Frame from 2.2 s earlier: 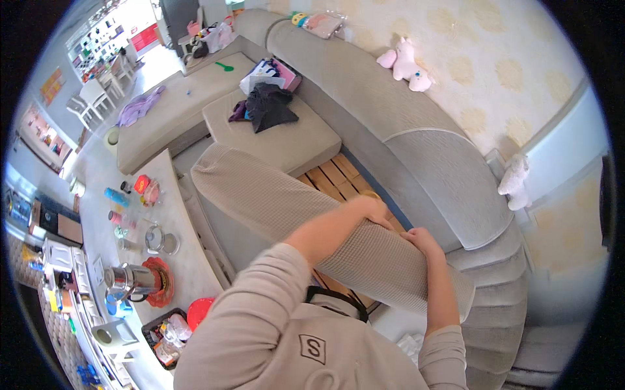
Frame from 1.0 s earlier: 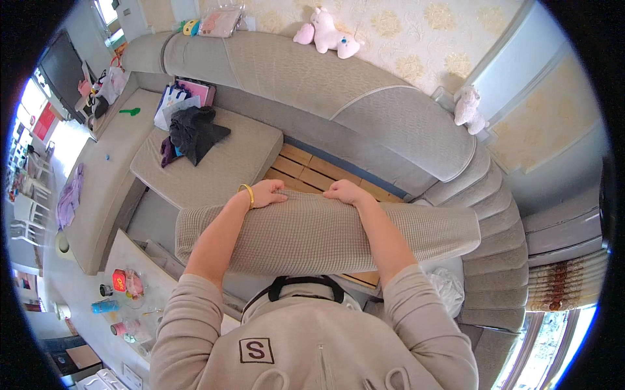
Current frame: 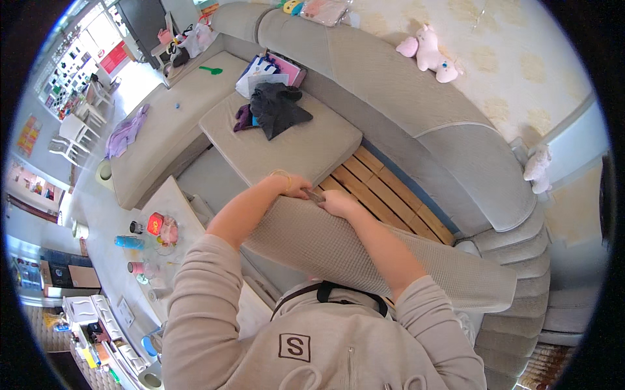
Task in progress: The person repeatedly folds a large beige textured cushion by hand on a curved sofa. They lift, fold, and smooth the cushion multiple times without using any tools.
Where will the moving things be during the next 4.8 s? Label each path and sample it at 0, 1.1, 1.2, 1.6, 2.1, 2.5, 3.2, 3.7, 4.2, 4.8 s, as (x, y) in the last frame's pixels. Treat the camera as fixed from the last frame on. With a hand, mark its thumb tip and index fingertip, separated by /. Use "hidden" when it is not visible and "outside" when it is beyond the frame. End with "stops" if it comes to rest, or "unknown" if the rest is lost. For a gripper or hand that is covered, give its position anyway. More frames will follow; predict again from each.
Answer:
large beige sofa cushion with textured cover: (347, 253) (387, 255) (390, 255) (385, 248) (420, 246) (419, 245) (427, 251) (413, 250) (418, 249) (433, 255)
left hand: (309, 199)/(306, 193) (326, 196)/(311, 197) (323, 196)/(312, 194) (315, 189)/(311, 189) (425, 247)/(430, 217) (426, 224)/(425, 194) (422, 206)/(413, 199) (428, 217)/(421, 203) (436, 235)/(422, 207) (430, 227)/(411, 199)
right hand: (318, 205)/(325, 204) (382, 219)/(387, 223) (397, 219)/(403, 222) (430, 212)/(433, 211) (439, 223)/(448, 207) (483, 239)/(489, 225) (483, 245)/(486, 236) (485, 243)/(485, 240) (492, 241)/(493, 237) (498, 286)/(494, 280)

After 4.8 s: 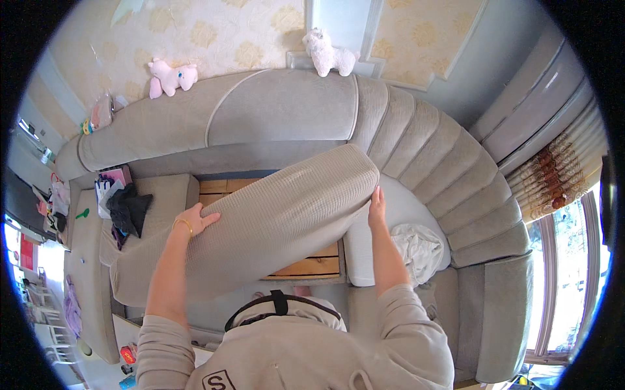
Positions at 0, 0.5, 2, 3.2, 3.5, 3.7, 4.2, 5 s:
large beige sofa cushion with textured cover: (259, 229) (252, 237) (223, 238) (213, 171) (156, 207) (136, 227) (121, 239) (133, 241)
left hand: (220, 216)/(200, 207) (225, 230)/(208, 224) (137, 301)/(139, 292) (183, 275)/(192, 274) (87, 219)/(99, 206) (53, 241)/(63, 223) (74, 219)/(70, 209) (98, 233)/(99, 200)
right hand: (379, 185)/(375, 182) (383, 190)/(373, 187) (389, 172)/(378, 166) (215, 2)/(228, 41) (66, 220)/(87, 209) (68, 257)/(80, 246) (96, 224)/(92, 200) (127, 219)/(128, 184)

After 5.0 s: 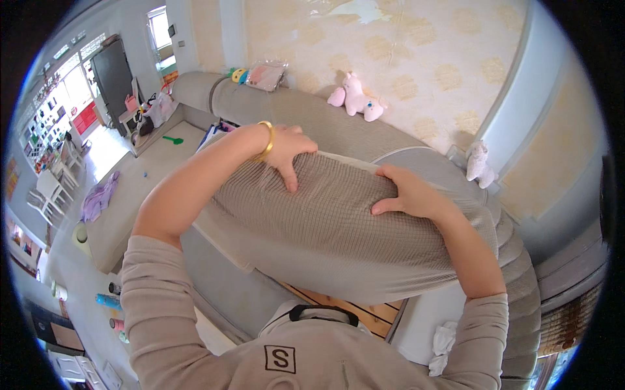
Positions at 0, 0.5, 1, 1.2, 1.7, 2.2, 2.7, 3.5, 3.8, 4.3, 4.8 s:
large beige sofa cushion with textured cover: (342, 224) (320, 222) (301, 209) (303, 202) (307, 206) (305, 199) (303, 201) (303, 203) (304, 199) (295, 200) (300, 203)
left hand: (291, 187)/(305, 159) (316, 169)/(311, 161) (298, 174)/(294, 164) (315, 162)/(311, 160) (271, 196)/(288, 183) (298, 164)/(292, 153) (279, 192)/(293, 176) (293, 174)/(305, 166) (296, 163)/(307, 158) (258, 196)/(275, 181) (266, 172)/(269, 162)
right hand: (374, 209)/(378, 180) (342, 211)/(342, 193) (350, 186)/(353, 187) (335, 193)/(341, 191) (336, 205)/(341, 192) (330, 234)/(339, 213) (338, 211)/(331, 196) (321, 199)/(337, 193) (327, 182)/(335, 171) (330, 191)/(332, 181) (325, 190)/(320, 176)

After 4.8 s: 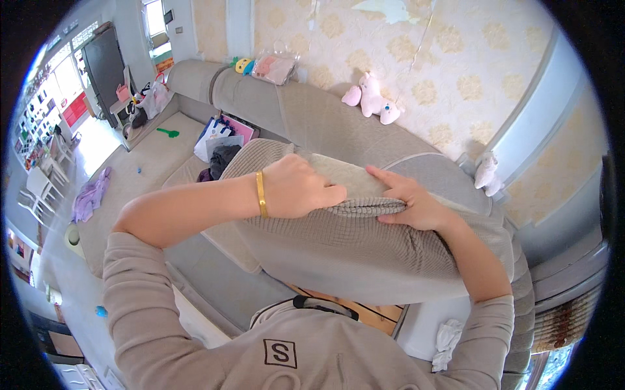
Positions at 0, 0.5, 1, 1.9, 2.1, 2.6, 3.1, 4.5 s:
large beige sofa cushion with textured cover: (356, 234) (351, 239) (337, 239) (333, 232) (340, 226) (313, 227) (296, 235) (274, 237)
left hand: (319, 199)/(324, 189) (318, 209)/(319, 184) (289, 205)/(300, 190) (320, 177)/(323, 165) (329, 159)/(328, 145) (266, 167)/(279, 147) (254, 165)/(267, 150) (238, 217)/(228, 204)
right hand: (380, 219)/(374, 204) (384, 232)/(371, 181) (387, 231)/(369, 183) (386, 229)/(379, 199) (377, 216)/(370, 194) (331, 187)/(324, 183) (282, 181)/(279, 181) (275, 164)/(265, 171)

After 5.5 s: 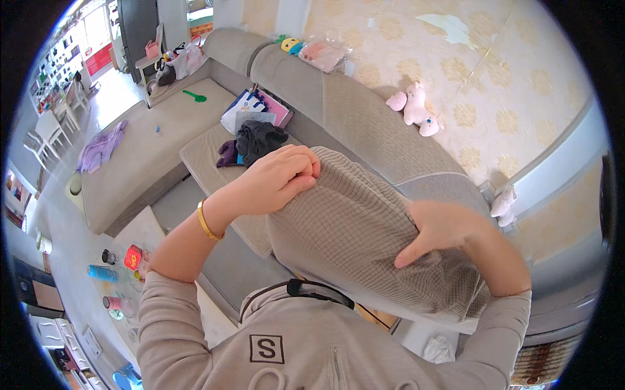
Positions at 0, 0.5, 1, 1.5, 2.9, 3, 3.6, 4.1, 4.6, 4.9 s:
large beige sofa cushion with textured cover: (361, 239) (362, 240) (382, 232) (382, 229) (374, 258) (372, 257) (412, 272) (423, 260) (419, 264) (413, 243)
left hand: (310, 183)/(301, 179) (379, 187)/(382, 166) (376, 172)/(373, 169) (360, 202)/(382, 169) (355, 197)/(343, 197) (353, 202)/(339, 207) (393, 217)/(394, 192) (401, 185)/(389, 172) (400, 173)/(384, 167) (402, 159)/(389, 154)
right hand: (397, 254)/(379, 224) (387, 260)/(382, 242) (396, 181)/(389, 176) (384, 189)/(382, 180) (378, 212)/(376, 211) (374, 212)/(372, 210) (378, 201)/(382, 196) (461, 238)/(465, 227) (466, 244)/(470, 223) (469, 271)/(477, 254)

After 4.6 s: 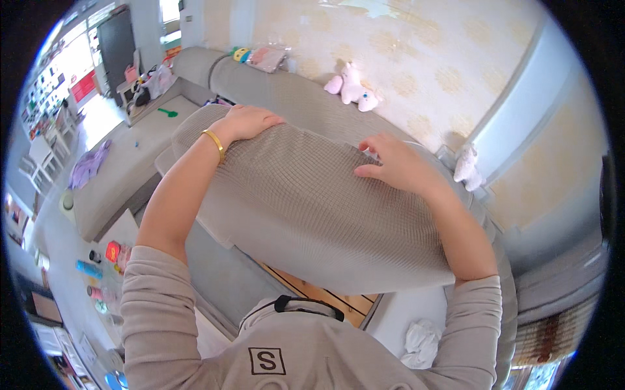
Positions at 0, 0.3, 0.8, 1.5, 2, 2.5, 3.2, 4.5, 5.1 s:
large beige sofa cushion with textured cover: (317, 205) (324, 194) (324, 183) (309, 193) (302, 207) (310, 207) (307, 204) (295, 196) (298, 191)
left hand: (279, 120)/(274, 122) (288, 112)/(283, 113) (322, 133)/(328, 127) (308, 146)/(308, 134) (304, 159)/(296, 141) (310, 143)/(297, 133) (313, 138)/(297, 130) (303, 180)/(304, 171) (312, 170)/(317, 160)
right hand: (359, 172)/(366, 153) (368, 200)/(376, 180) (362, 226)/(379, 216) (348, 166)/(356, 165) (365, 213)/(349, 210) (371, 237)/(356, 225) (349, 241)/(369, 223) (344, 190)/(339, 195) (345, 207)/(343, 197)

